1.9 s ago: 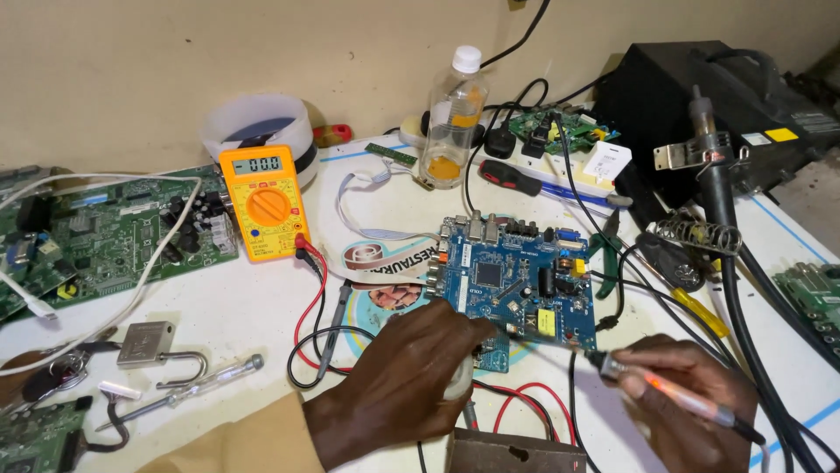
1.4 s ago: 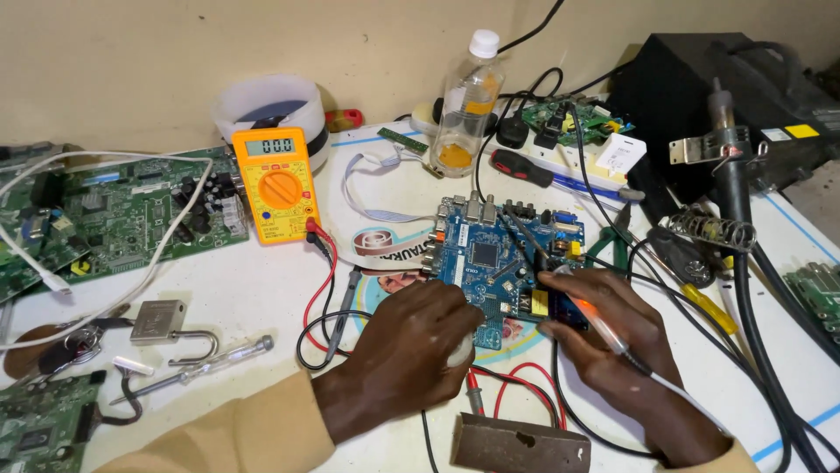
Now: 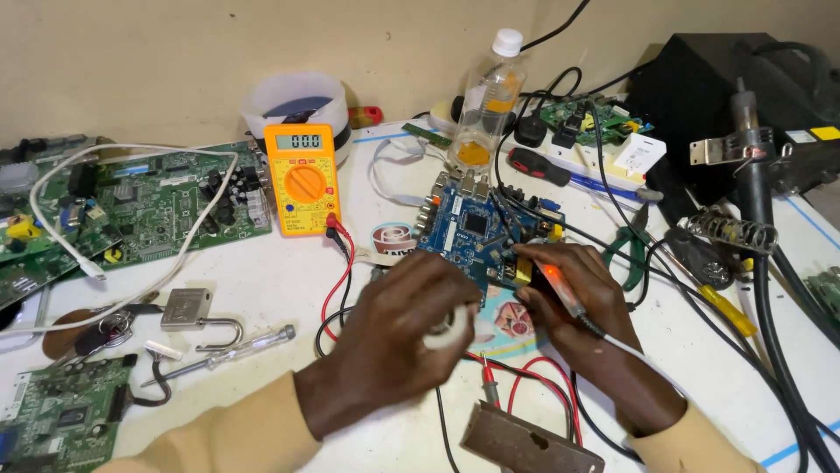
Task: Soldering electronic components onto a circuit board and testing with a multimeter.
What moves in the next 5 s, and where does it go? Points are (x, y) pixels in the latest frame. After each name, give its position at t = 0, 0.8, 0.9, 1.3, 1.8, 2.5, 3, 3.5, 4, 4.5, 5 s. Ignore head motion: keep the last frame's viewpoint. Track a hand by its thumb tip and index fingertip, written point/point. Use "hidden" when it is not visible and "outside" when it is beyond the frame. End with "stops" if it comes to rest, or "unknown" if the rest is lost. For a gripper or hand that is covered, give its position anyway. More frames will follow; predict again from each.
soldering iron with clear handle: (545, 269) (616, 325) (611, 326) (599, 325) (594, 321) (594, 327) (589, 329) (583, 335) (581, 337) (587, 335) (588, 337)
white spool of solder wire: (446, 327) hidden hidden hidden hidden hidden hidden hidden hidden (438, 304) (453, 312)
left hand: (472, 317)/(478, 305) (460, 307)/(461, 297) (463, 302)/(459, 301) (454, 302)/(453, 298) (455, 299)/(451, 303) (449, 309)/(452, 302) (445, 303)/(450, 302) (448, 302)/(451, 299) (446, 293)/(468, 280) (439, 296)/(460, 262) (452, 306)/(477, 258)
right hand: (520, 289)/(517, 251) (601, 323)/(612, 310) (595, 324)/(604, 311) (587, 322)/(590, 309) (585, 316)/(587, 304) (577, 314)/(582, 306) (571, 321)/(579, 307) (564, 333)/(570, 315) (562, 335)/(567, 318) (566, 332)/(575, 315) (565, 333)/(573, 314)

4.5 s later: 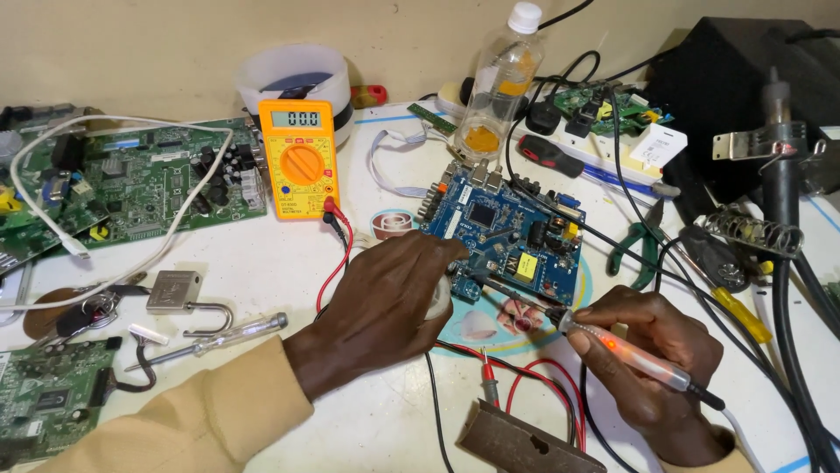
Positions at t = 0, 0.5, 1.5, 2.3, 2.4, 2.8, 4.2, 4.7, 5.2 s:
soldering iron with clear handle: (597, 336) (598, 338) (595, 337) (605, 325) (607, 323) (615, 299) stops
white spool of solder wire: (438, 297) (454, 306) (428, 276) (452, 268) (451, 270) hidden hidden hidden hidden
left hand: (440, 288)/(464, 253) (454, 299)/(483, 249) (446, 283)/(459, 249) (454, 282)/(487, 233) (453, 286)/(489, 231) (446, 279)/(508, 237) (456, 295)/(512, 242) (459, 290)/(515, 235) (459, 292)/(515, 234)
right hand: (574, 331)/(584, 314) (573, 333)/(582, 313) (572, 331)/(580, 314) (587, 314)/(595, 306) (594, 314)/(600, 305) (623, 293)/(600, 283) (600, 284)/(603, 285) (596, 280)/(601, 283) (601, 290)/(605, 295)

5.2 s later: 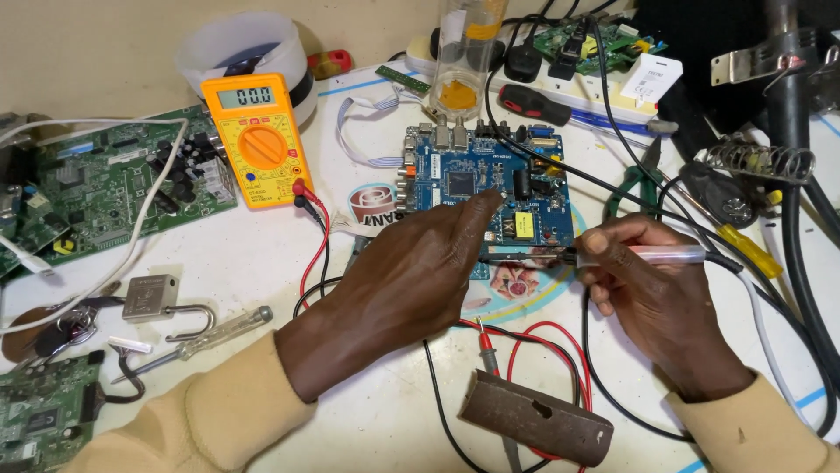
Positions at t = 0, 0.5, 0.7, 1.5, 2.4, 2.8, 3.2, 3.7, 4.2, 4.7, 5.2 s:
white spool of solder wire: hidden (455, 262) (450, 260) hidden (406, 248) (410, 254) stops
left hand: (442, 264)/(494, 195) (454, 267)/(493, 189) (450, 271)/(488, 194) (447, 265)/(507, 194) (459, 269)/(439, 225) (465, 288)/(441, 236) (465, 289)/(438, 239) stops
right hand: (593, 244)/(599, 249) (581, 275)/(588, 251) (588, 277)/(589, 254) (587, 279)/(600, 260) (593, 271)/(603, 258) (588, 262)/(597, 257) (592, 250)/(598, 256) (592, 253)/(600, 257) (589, 251)/(601, 255) (597, 249)/(608, 254) (591, 260)/(610, 259)

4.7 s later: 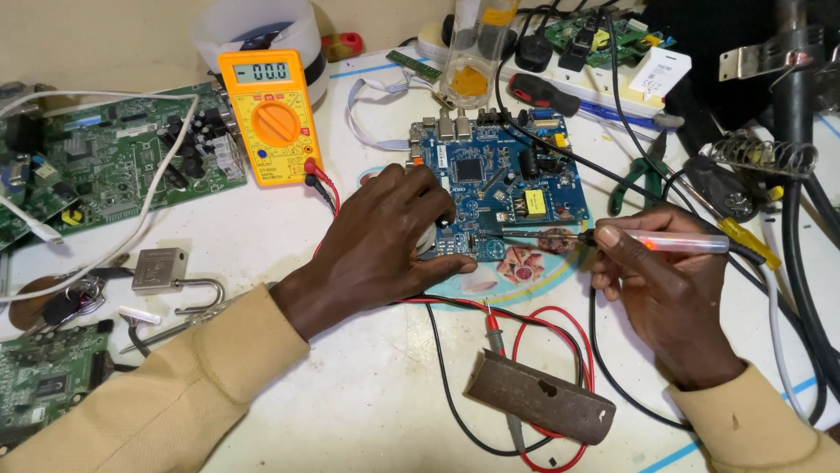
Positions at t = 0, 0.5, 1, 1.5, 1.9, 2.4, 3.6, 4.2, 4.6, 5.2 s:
soldering iron with clear handle: (625, 239) (620, 245) (621, 247) (617, 247) (618, 251) (595, 315) (614, 273) (552, 324) (593, 297) (610, 256)
right hand: (605, 235)/(614, 240) (598, 246)/(617, 246) (606, 250)/(622, 250) (602, 250)/(617, 248) (601, 256)/(614, 246) (549, 327)/(567, 283) (579, 281)/(605, 256) (529, 334)/(531, 304) (557, 293)/(584, 274) (591, 258)/(599, 251)

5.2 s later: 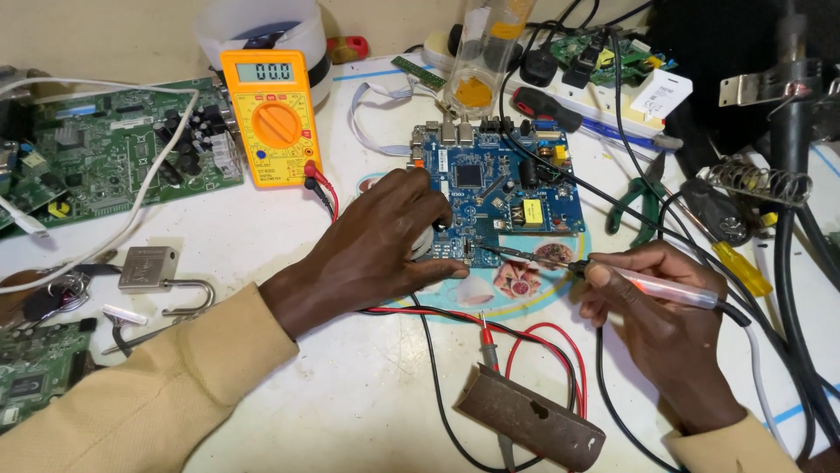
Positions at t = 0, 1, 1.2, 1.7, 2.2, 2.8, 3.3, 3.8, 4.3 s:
white spool of solder wire: (421, 240) (417, 230) (434, 252) hidden hidden hidden (440, 215) (446, 256) (446, 260)
left hand: (466, 275)/(442, 227) (460, 214)/(460, 211) (462, 243)/(481, 235) (514, 323)/(502, 258) (409, 237)/(406, 216) (563, 340)/(557, 272) (482, 242)/(470, 215) (452, 265)/(479, 236) (445, 267)/(481, 223)

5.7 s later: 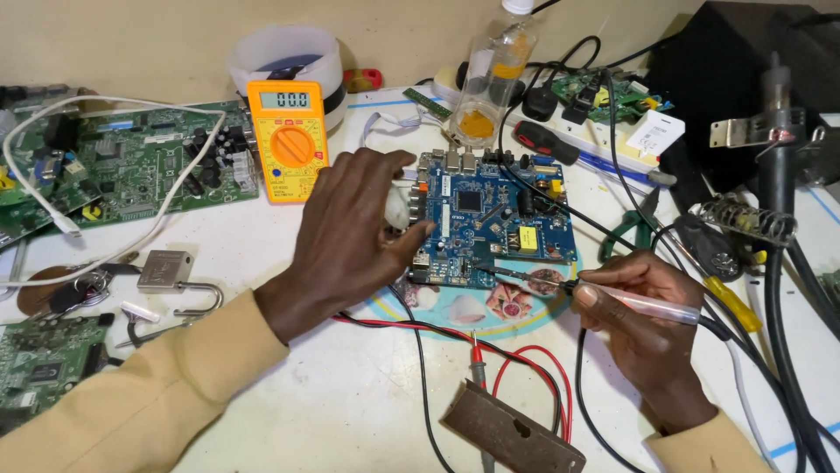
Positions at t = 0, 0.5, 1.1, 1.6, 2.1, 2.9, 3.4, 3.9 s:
soldering iron with clear handle: (604, 294) (603, 296) (591, 315) (596, 306) (605, 307) (588, 319) (536, 355) (581, 328)
white spool of solder wire: (396, 208) (374, 188) stops
left hand: (430, 226)/(411, 164) (452, 287)/(454, 237) (452, 286)/(440, 271) (452, 286)/(441, 261) (456, 289)/(441, 257) (456, 279)/(436, 254) stops
right hand: (580, 295)/(590, 282) (578, 294)/(588, 287) (567, 311)/(581, 291) (571, 309)/(585, 293) (584, 304)/(597, 288) (564, 317)/(585, 301) (499, 357)/(524, 343) (552, 320)/(574, 311)

